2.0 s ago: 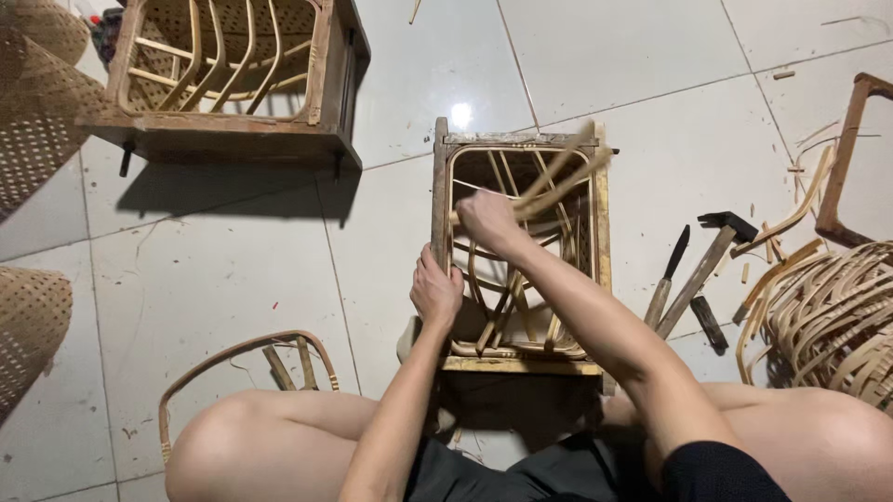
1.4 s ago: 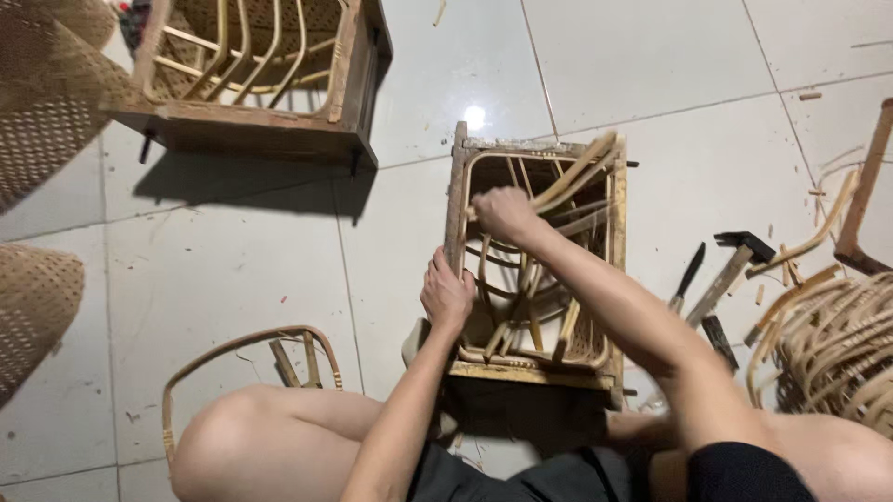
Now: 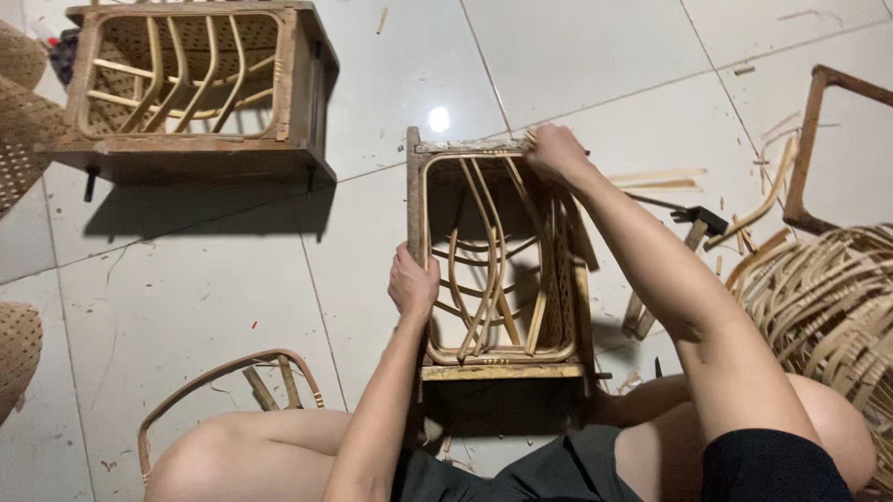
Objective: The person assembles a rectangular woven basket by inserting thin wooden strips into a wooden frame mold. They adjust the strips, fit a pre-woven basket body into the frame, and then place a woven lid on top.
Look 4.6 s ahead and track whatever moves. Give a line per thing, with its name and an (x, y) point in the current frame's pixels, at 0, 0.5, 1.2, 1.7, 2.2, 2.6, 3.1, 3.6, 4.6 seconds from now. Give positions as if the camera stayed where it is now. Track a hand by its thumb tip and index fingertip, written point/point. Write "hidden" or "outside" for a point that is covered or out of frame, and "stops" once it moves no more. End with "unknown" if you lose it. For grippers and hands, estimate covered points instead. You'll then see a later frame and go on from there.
large bunch of bent bamboo strips: (607, 181) (573, 166) (565, 180) (550, 180) (551, 177) (549, 179) (548, 153) (597, 192) (414, 212)
left hand: (432, 257)/(407, 243) (407, 248)/(380, 234) (419, 253)/(391, 238) (416, 252)/(388, 238) (422, 250)/(395, 238) (421, 251)/(395, 240) (426, 247)/(394, 221) (464, 318)/(438, 264) (448, 198)/(437, 181)
right hand: (523, 156)/(528, 160) (494, 169)/(500, 151) (482, 184)/(486, 172) (474, 193)/(484, 174) (475, 190)/(488, 173) (474, 193)/(487, 177) (454, 163)/(457, 144) (541, 149)/(566, 155) (469, 269)/(459, 169)

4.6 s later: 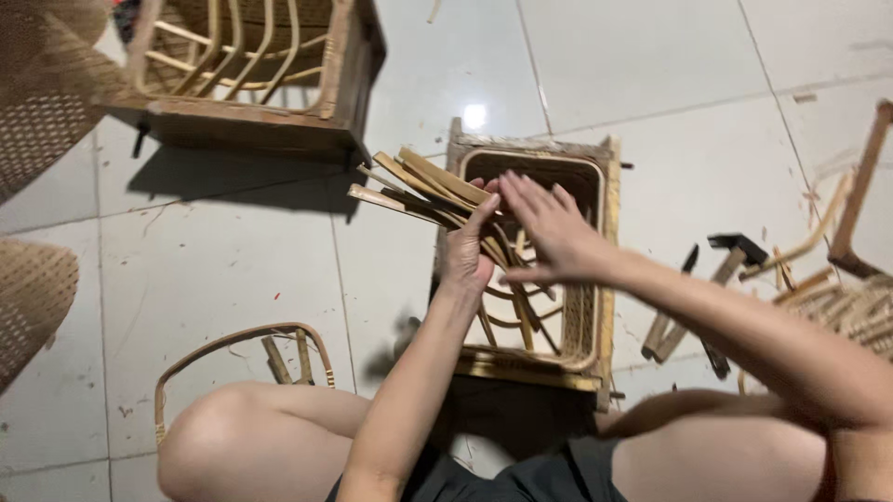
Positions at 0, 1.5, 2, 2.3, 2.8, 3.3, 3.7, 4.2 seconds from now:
large bunch of bent bamboo strips: (458, 212) outside hidden hidden hidden hidden hidden hidden
pair of long bamboo strips: (508, 318) (508, 318) (508, 318) (502, 272) (487, 265) (581, 201) (649, 266) (678, 299)
left hand: (494, 203)/(483, 184) (512, 216)/(493, 198) (478, 224)/(461, 183) (461, 236)/(449, 197) (461, 235)/(450, 197) (462, 224)/(438, 197) stops
right hand: (505, 275)/(508, 175) outside (529, 209)/(538, 197) (514, 217)/(520, 219) (479, 227)/(493, 207) (579, 190)/(590, 169) (646, 223)/(659, 199) (497, 322)/(506, 318)

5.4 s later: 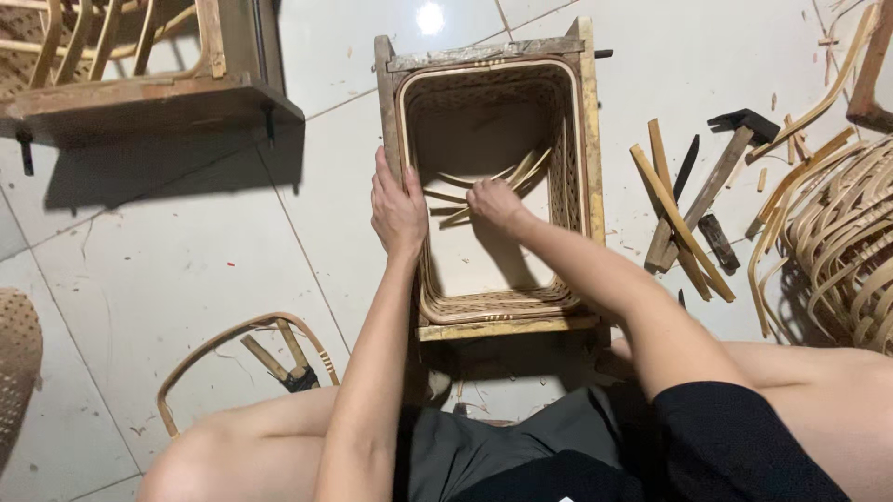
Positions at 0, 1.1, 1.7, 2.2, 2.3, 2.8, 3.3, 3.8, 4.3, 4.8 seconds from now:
small bunch of short curved bamboo strips: (491, 194) (478, 185) (475, 183) (516, 209) (558, 147) (660, 180) stops
thin rectangular bamboo hoop: hidden hidden hidden hidden hidden (490, 196) (488, 194) (486, 193) (589, 163) (753, 86)
left hand: (410, 168)/(378, 145) (409, 170)/(377, 147) (410, 169)/(376, 147) (412, 172)/(378, 140) (445, 192)/(412, 154) (599, 315)/(546, 304) (472, 235)/(443, 222) (474, 244)/(438, 225) outside outside
right hand: (487, 194)/(480, 179) (469, 189)/(468, 173) (457, 196)/(454, 188) (503, 233)/(504, 230) (556, 161)/(572, 179) (549, 198)/(554, 198) (561, 274)/(584, 275) (540, 289)/(549, 285) (673, 184)/(645, 165) (774, 139)/(775, 138)

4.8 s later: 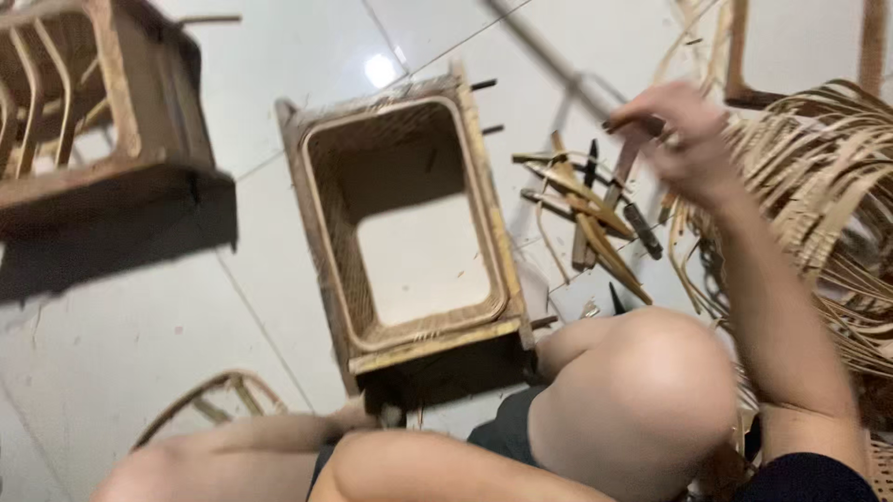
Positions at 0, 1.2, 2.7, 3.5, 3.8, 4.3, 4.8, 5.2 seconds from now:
thin rectangular bamboo hoop: (600, 91) (629, 93) stops
short dark metal socket wrench: (642, 230) (525, 97) (496, 72) (499, 80) (492, 74) (502, 71) stops
left hand: (494, 486)/(545, 430) (294, 117)/(302, 141) (300, 115)/(310, 125) (301, 115)/(307, 127) (292, 116)/(277, 127) (289, 119)/(276, 128) (288, 120)/(264, 124) (290, 120)/(258, 117)
right hand: (621, 132)/(621, 131) (518, 109)/(516, 89) (447, 82)/(457, 66) (476, 133)/(473, 105) (476, 55)/(461, 50) (466, 58)/(459, 36) (473, 57)/(461, 55) (467, 62)/(462, 56)

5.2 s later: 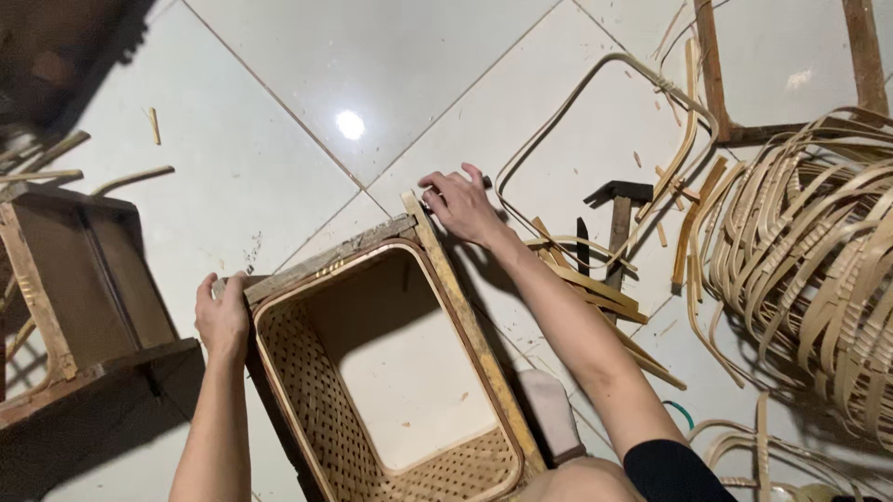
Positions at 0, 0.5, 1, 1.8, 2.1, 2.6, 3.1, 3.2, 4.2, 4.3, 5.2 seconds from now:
wooden mold with woven basket body: (388, 379) (388, 379) (388, 379) (388, 379) (388, 379) (395, 387) (328, 292) (323, 278) (326, 290) stops
short dark metal socket wrench: (463, 191) (463, 183) (485, 186) (477, 286) (344, 201) (515, 323) (497, 281) (510, 270) (523, 338) (523, 337) (519, 351)
left hand: (243, 278)/(211, 277) (242, 274)/(208, 274) (256, 323)/(242, 309) outside outside outside/(378, 495) (348, 463)/(337, 425) (335, 444)/(327, 422) (326, 441)/(317, 441) (326, 440)/(318, 439) (303, 445)/(301, 442)
right hand: (420, 182)/(414, 173) (425, 170)/(416, 173) (487, 210)/(473, 191) (468, 294)/(458, 274) (335, 203)/(340, 206) (487, 314)/(485, 288) (477, 279)/(473, 266) (500, 287)/(493, 267) (523, 370)/(519, 354) (524, 375)/(523, 363) (515, 379)/(520, 371)

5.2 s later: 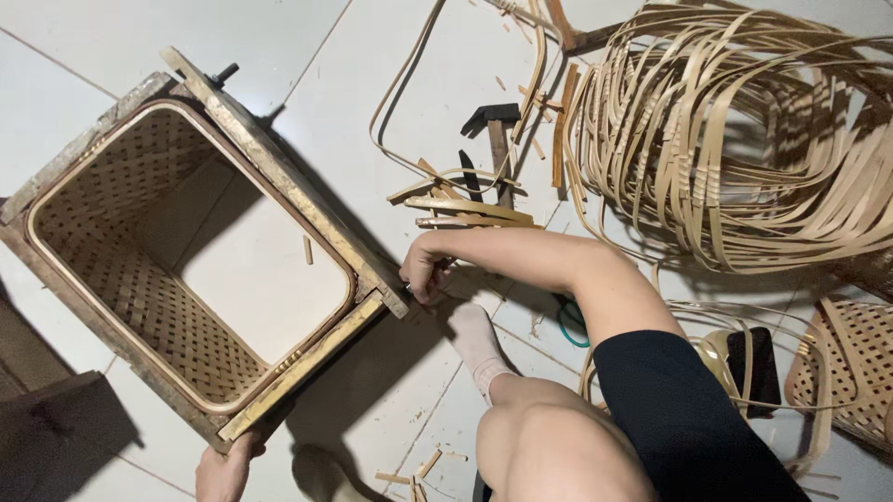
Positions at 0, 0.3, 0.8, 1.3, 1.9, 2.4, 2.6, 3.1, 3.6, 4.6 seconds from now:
short dark metal socket wrench: (430, 276) (440, 263) (436, 267) (435, 263) (437, 261) (436, 258) (438, 257) (438, 256) (449, 261) hidden
left hand: (250, 429)/(251, 430) (257, 425)/(259, 435) (257, 412)/(245, 424) (254, 412)/(245, 419) (257, 413)/(250, 422) (255, 412)/(247, 421) (254, 415)/(246, 420) (256, 411)/(248, 423) (256, 417)/(244, 423) (277, 415)/(248, 390)
right hand: (434, 303)/(434, 293) (412, 288)/(401, 274) (412, 263)/(394, 260) (402, 270)/(386, 249) (409, 270)/(392, 262) (409, 265)/(395, 252) (404, 266)/(394, 254) (411, 276)/(397, 246) (450, 280)/(429, 264) (406, 295)/(394, 245)

